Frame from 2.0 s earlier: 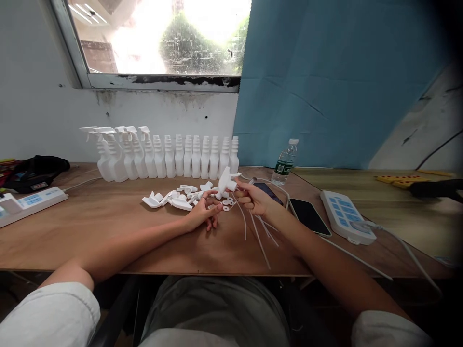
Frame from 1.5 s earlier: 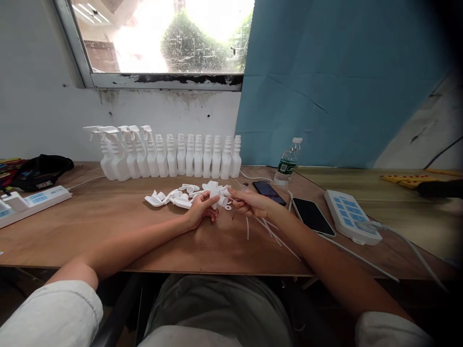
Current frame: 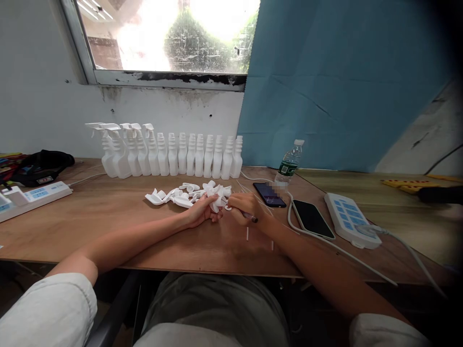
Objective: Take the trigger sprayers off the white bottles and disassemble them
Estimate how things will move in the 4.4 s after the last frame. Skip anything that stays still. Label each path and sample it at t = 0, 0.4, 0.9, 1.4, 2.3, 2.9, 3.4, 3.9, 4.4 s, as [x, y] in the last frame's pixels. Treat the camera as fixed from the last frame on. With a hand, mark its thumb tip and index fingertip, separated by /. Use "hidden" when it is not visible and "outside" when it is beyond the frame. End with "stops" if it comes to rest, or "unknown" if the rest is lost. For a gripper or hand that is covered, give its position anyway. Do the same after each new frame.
white trigger sprayer: [216, 202] [216, 209] [211, 202] [212, 200] [214, 203] [215, 202] [198, 190] [201, 226] [201, 226]
pen with dark tip: [246, 214] [255, 199] [245, 203] [251, 197] [247, 206] [251, 197] [250, 193] [248, 194] [245, 198]
left hand: [220, 196]/[220, 201] [220, 205]/[218, 211] [214, 195]/[218, 205] [213, 191]/[217, 199] [217, 192]/[219, 202] [217, 192]/[220, 203] [206, 193]/[207, 186] [178, 183]/[188, 173] [161, 148]/[155, 133]
right hand: [234, 207]/[235, 214] [241, 201]/[239, 209] [229, 198]/[223, 202] [235, 186]/[224, 195] [219, 203]/[220, 196] [224, 195]/[227, 195] [233, 190]/[229, 189] [231, 191]/[229, 192] [227, 194]/[225, 196]

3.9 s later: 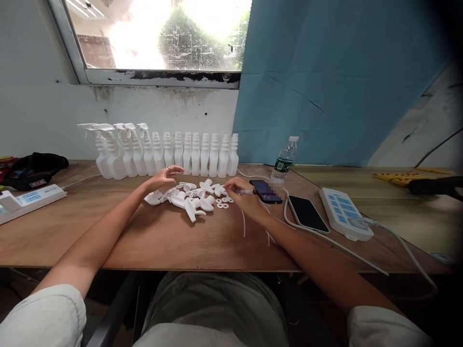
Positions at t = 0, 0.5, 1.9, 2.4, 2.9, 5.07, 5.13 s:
white trigger sprayer: [143, 127] [143, 127] [243, 172] [246, 164] [244, 164] [266, 162] [265, 162]
white plastic bottle: [149, 159] [149, 159] [204, 225] [208, 205] [199, 202] hidden hidden
pen with dark tip: [245, 192] [242, 196] hidden [263, 182] [264, 182] [286, 176] [286, 176]
left hand: [175, 183]/[184, 172] [156, 148]/[150, 132] [240, 175]/[243, 163] [225, 201]/[224, 187] [210, 197]/[222, 189] unknown
right hand: [228, 189]/[225, 190] [224, 192]/[222, 194] [238, 180]/[235, 181] [244, 170]/[241, 174] [240, 176]/[246, 168] [261, 168]/[266, 163] [261, 168]/[266, 164]

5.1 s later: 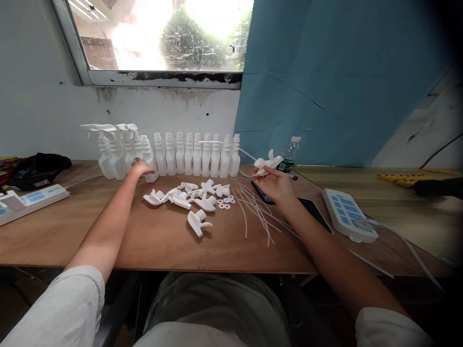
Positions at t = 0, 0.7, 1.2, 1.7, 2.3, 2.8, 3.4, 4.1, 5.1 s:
white trigger sprayer: [198, 223] [198, 223] [198, 223] [198, 223] [193, 215] [189, 210] [187, 205] stops
white trigger sprayer: [268, 163] [266, 164] [264, 166] [259, 162] [254, 166] [245, 170] [221, 198] [213, 207] [211, 209]
pen with dark tip: [288, 176] [287, 177] [286, 174] [286, 177] [280, 177] [273, 178] [245, 192] [245, 208] hidden
thin white dip tube: [229, 145] [226, 148] [226, 167] [275, 216] [275, 218] [272, 219] [277, 238] hidden [277, 220]
right hand: [263, 168]/[268, 164] [262, 169]/[266, 165] [265, 167]/[266, 164] [266, 163]/[263, 164] [260, 164]/[256, 168] [251, 167]/[248, 171] [231, 198]/[226, 199] [221, 208]/[233, 215] unknown

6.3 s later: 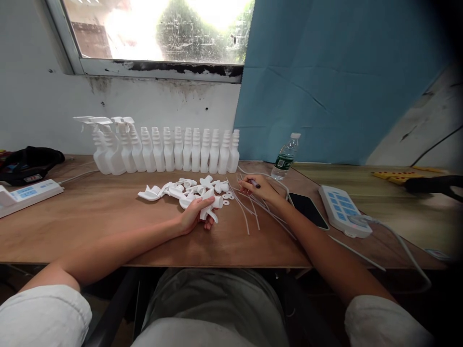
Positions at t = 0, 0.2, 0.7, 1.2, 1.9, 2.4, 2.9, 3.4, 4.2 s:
pen with dark tip: [252, 182] [251, 185] [246, 194] [240, 191] [243, 193] [239, 185] [249, 191] [242, 202] [242, 194]
bunch of thin white dip tubes: [252, 204] [252, 202] [254, 205] [254, 207] [258, 212] [263, 223] stops
left hand: [214, 197]/[215, 211] [214, 197]/[215, 211] [214, 197]/[215, 210] [215, 197]/[215, 210] [214, 197]/[215, 211] [213, 196]/[216, 208] [207, 188]/[209, 206] [207, 190]/[209, 207] [207, 192]/[207, 210]
right hand: [240, 182]/[243, 188] [248, 185]/[248, 186] [249, 195]/[251, 195] [235, 197]/[243, 188] [247, 194]/[246, 193] [237, 185]/[243, 192] [227, 192]/[229, 192] [218, 199]/[221, 202] [218, 201]/[221, 203]

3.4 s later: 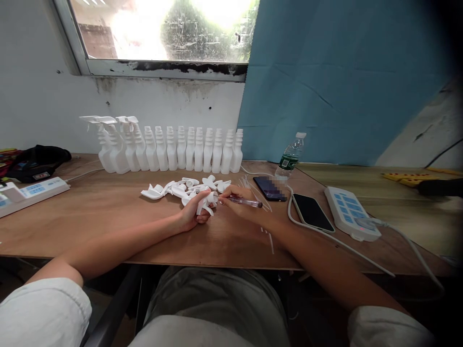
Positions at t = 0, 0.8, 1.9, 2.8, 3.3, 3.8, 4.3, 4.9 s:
white trigger sprayer: [207, 202] [207, 202] [192, 182] stops
white trigger sprayer: [132, 120] [132, 120] [132, 120] [132, 120] [134, 120] [152, 94] [234, 163] [256, 154]
white plastic bottle: [142, 153] [142, 153] [142, 153] [142, 153] [143, 153] [154, 148] [205, 230] [218, 196]
pen with dark tip: [245, 201] [244, 194] [254, 186] [249, 187] [248, 188] [254, 184] [247, 175] hidden
left hand: [209, 189]/[211, 206] [209, 191]/[209, 209] [198, 190]/[195, 181] [141, 142]/[134, 131] [141, 132]/[132, 121] [148, 106]/[140, 89] [225, 159]/[215, 158] [210, 186]/[215, 195]
right hand: [220, 198]/[223, 201] [220, 201]/[222, 202] [235, 180]/[235, 184] [232, 184]/[232, 189] [232, 184]/[232, 189] [235, 175]/[232, 182] [223, 172]/[220, 173] [253, 160]/[247, 163]

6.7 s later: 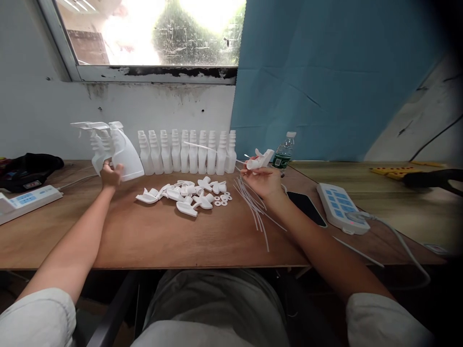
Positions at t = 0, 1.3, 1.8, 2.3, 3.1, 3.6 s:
white trigger sprayer: [260, 161] [245, 170] [243, 171] [238, 166] [211, 195] [204, 194]
thin white dip tube: [214, 149] [202, 173] [200, 173] [237, 213] [251, 220] [242, 211]
left hand: [123, 164]/[118, 162] [137, 178]/[132, 174] [138, 181]/[135, 171] [189, 182]/[191, 175] [210, 201]/[206, 196] [208, 197]/[203, 193]
right hand: [256, 172]/[263, 166] [245, 181]/[249, 173] [244, 182]/[247, 174] [246, 165]/[242, 169] [218, 190]/[217, 198] [216, 195]/[216, 200]

